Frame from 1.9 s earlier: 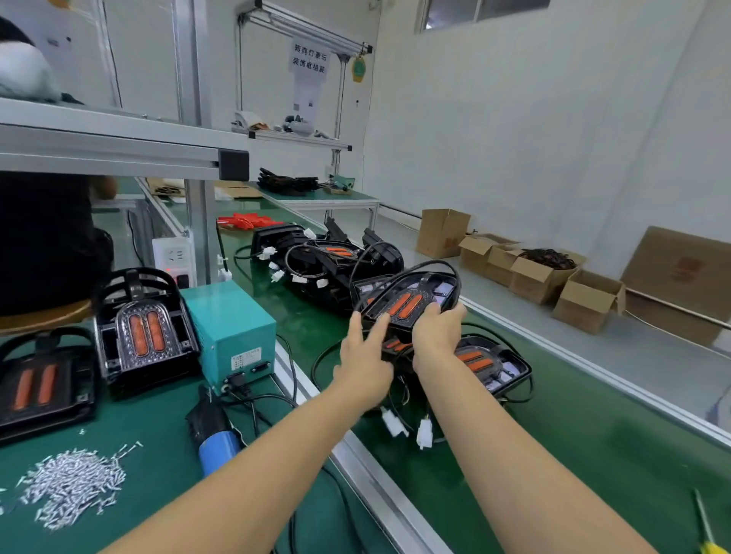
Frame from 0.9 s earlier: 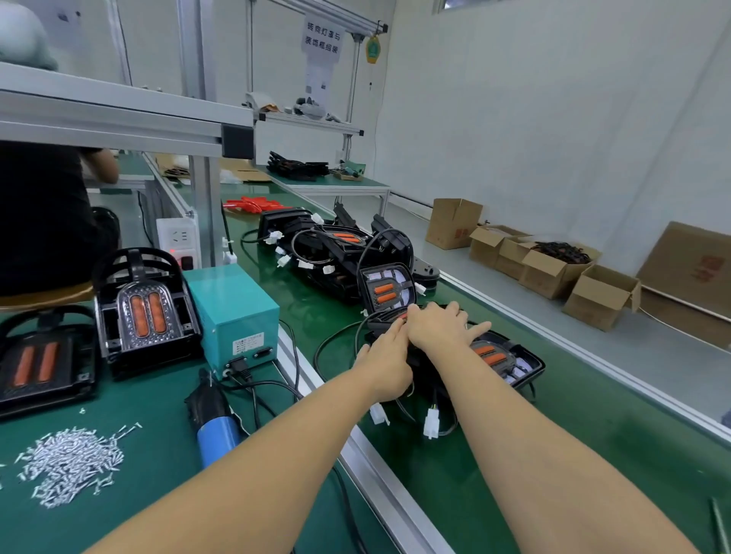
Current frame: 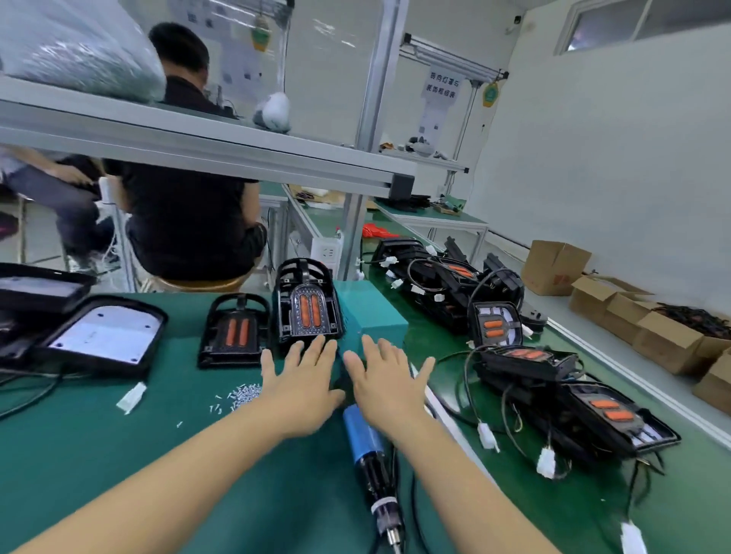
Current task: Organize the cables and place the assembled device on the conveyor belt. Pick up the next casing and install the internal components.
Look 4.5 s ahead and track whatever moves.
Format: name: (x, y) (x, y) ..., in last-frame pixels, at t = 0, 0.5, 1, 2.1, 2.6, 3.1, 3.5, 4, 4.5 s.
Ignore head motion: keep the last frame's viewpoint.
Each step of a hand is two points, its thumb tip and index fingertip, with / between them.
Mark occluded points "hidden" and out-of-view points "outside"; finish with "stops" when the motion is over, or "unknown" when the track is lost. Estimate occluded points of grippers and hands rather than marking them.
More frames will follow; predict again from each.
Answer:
black casing with white LED board and cable: (34, 288) (34, 288) (34, 288) (21, 288) (30, 277) (7, 300) (42, 367) (68, 461) (86, 489)
left hand: (340, 383)/(330, 332) (191, 420)/(174, 365) (63, 449)/(34, 404) (53, 453)/(34, 419) (52, 452)/(36, 419) (35, 442)/(9, 408) outside outside (4, 472)/(11, 463)
right hand: (354, 352)/(365, 330) (194, 393)/(212, 360) (80, 405)/(111, 369) (22, 313)/(34, 291) (51, 300)/(51, 292) (9, 350)/(16, 328) (52, 433)/(47, 401) (106, 515)/(81, 486) (149, 514)/(128, 510)

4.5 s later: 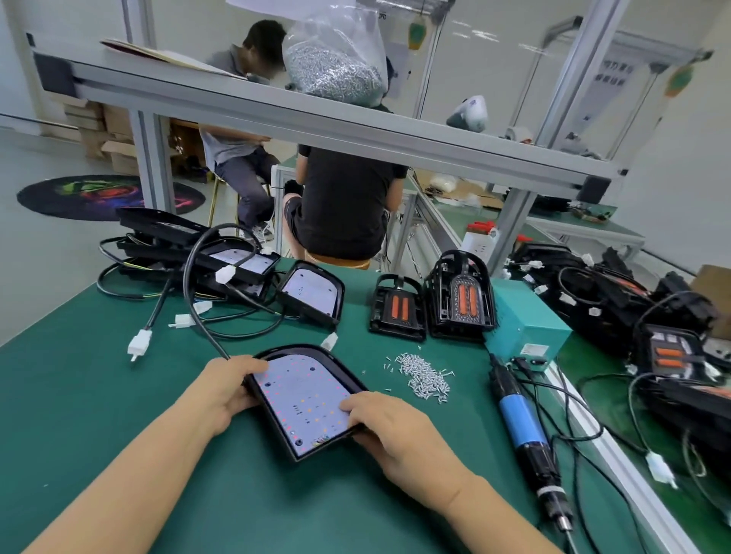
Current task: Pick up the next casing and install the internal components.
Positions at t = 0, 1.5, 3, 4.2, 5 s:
black casing with white LED board and cable: (305, 400) (321, 387) (298, 385) (299, 398) (325, 404)
black insert with two orange strips: (466, 297) (466, 294) (316, 372) (319, 387) (341, 394)
left hand: (265, 372)/(269, 367) (267, 368)/(278, 358) (258, 352)/(277, 350) (256, 356)/(228, 346) (276, 374)/(293, 350)
right hand: (363, 430)/(352, 421) (437, 317)/(476, 298) (315, 431)/(345, 344) (316, 442)/(330, 372) (359, 445)/(372, 383)

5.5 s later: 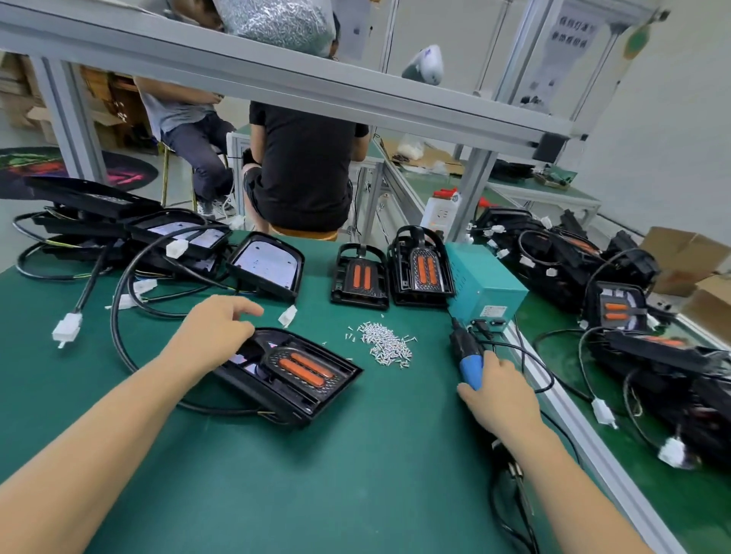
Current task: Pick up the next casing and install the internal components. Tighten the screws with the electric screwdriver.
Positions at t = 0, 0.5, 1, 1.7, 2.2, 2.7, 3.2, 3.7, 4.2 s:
blue and black electric screwdriver: (475, 375) (461, 357) (461, 356) (462, 356) (473, 348) (519, 255) (477, 249) (464, 253) (451, 271)
small silver screw: hidden hidden hidden hidden hidden (296, 309) (311, 309) (308, 305) (305, 300)
left hand: (245, 324)/(263, 308) (300, 316)/(311, 316) (331, 345)/(320, 326) (330, 318)/(325, 326) (283, 313)/(292, 312) (293, 316)/(305, 305) (309, 314)/(316, 309) (306, 308)/(313, 302) (299, 304)/(304, 297)
right hand: (462, 383)/(483, 368) (448, 367)/(470, 340) (448, 363)/(468, 344) (449, 363)/(467, 345) (449, 363)/(466, 362) (500, 212)/(516, 206) (468, 201)/(494, 204) (455, 207)/(482, 206) (448, 228)/(471, 228)

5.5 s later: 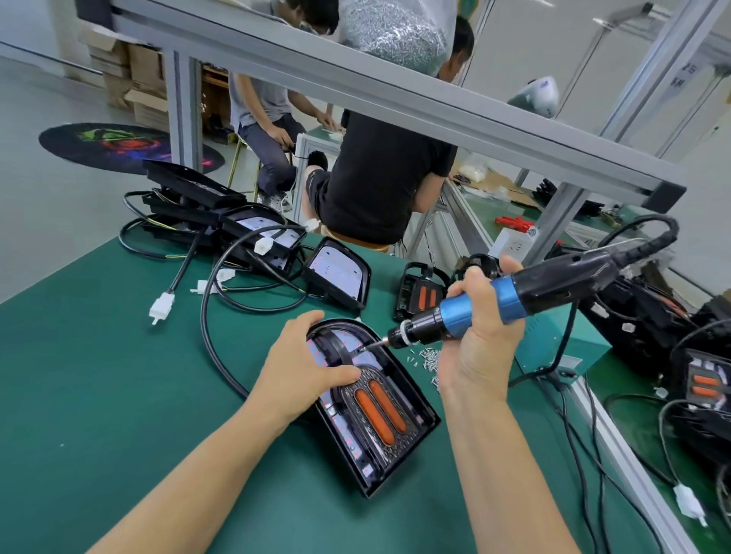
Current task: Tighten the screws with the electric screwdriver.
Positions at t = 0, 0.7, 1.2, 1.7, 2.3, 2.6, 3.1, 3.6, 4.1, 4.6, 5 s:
black insert with two orange strips: (376, 406) (378, 409) (371, 400) (379, 391) stops
blue and black electric screwdriver: (485, 306) (454, 302) (486, 300) (519, 297) (540, 306) (546, 307) (550, 311) (540, 315) (543, 315) (535, 322) (541, 321)
small silver screw: (355, 352) (348, 355) (343, 357) (364, 335) (374, 342) (378, 343) (378, 347) (376, 348) (375, 348) (372, 349) (380, 344)
left hand: (358, 371)/(324, 309) (361, 369)/(327, 310) (349, 369)/(320, 319) (376, 345)/(373, 341) (369, 342)/(377, 344) (376, 348)/(381, 352) (372, 345)/(380, 345) (371, 346)/(380, 344) (371, 349)/(377, 345) (366, 354)/(372, 358) (328, 308)/(317, 293)
right hand: (465, 270)/(498, 258) (430, 272)/(462, 253) (468, 264)/(499, 247) (499, 257)/(529, 248) (520, 264)/(550, 254) (524, 265)/(557, 256) (528, 268)/(559, 259) (516, 272)/(551, 264) (520, 272)/(555, 264) (513, 281)/(548, 274) (518, 282)/(553, 276)

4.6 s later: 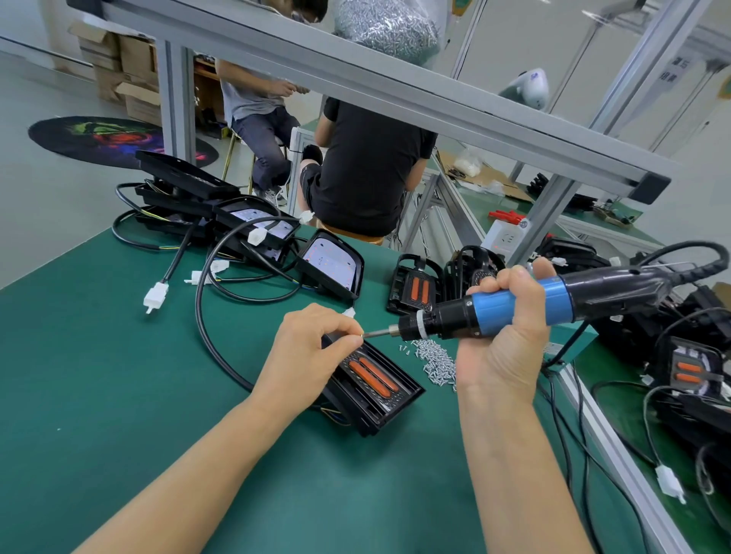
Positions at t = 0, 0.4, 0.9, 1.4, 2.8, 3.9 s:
blue and black electric screwdriver: (520, 306) (526, 306) (491, 299) (474, 290) (436, 283) (424, 287)
left hand: (358, 340)/(363, 343) (320, 296)/(309, 282) (349, 336)/(321, 325) (349, 338)/(322, 307) (341, 342)/(315, 312) (338, 342)/(314, 314)
right hand: (499, 267)/(532, 259) (504, 268)/(537, 262) (472, 266)/(503, 251) (456, 257)/(488, 242) (409, 262)/(437, 238) (395, 269)/(426, 239)

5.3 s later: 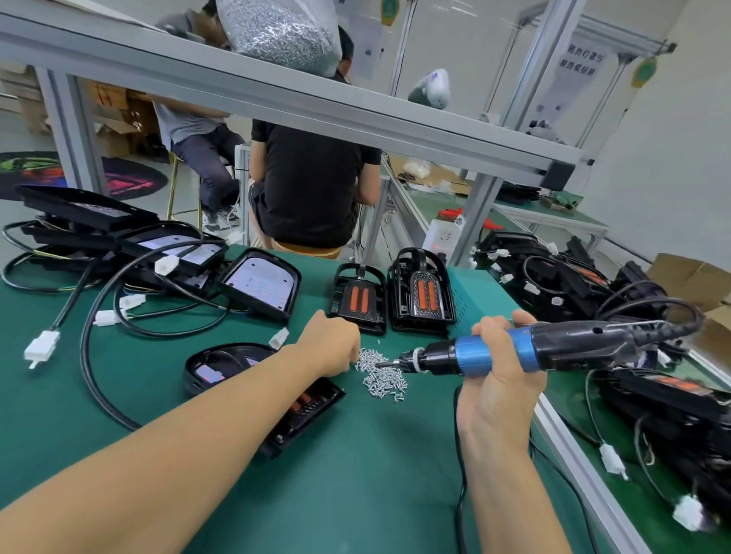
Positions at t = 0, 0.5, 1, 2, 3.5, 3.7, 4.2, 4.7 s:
blue and black electric screwdriver: (497, 352) (518, 348) (496, 319) (429, 344) (486, 350) (500, 357) (508, 352) (466, 311)
small silver screw: hidden (365, 333) (317, 326) (316, 388) hidden hidden hidden hidden
left hand: (344, 356)/(355, 358) (363, 341)/(364, 334) (311, 341)/(320, 328) (294, 369)/(303, 372) (347, 358)/(355, 355) (352, 369)/(361, 366) (334, 349)/(340, 356) (267, 352)/(276, 336)
right hand: (477, 322)/(506, 316) (502, 313)/(536, 310) (477, 275)/(509, 272) (405, 318)/(441, 304) (466, 312)/(504, 305) (480, 321)/(514, 314) (487, 313)/(520, 310) (453, 272)/(476, 264)

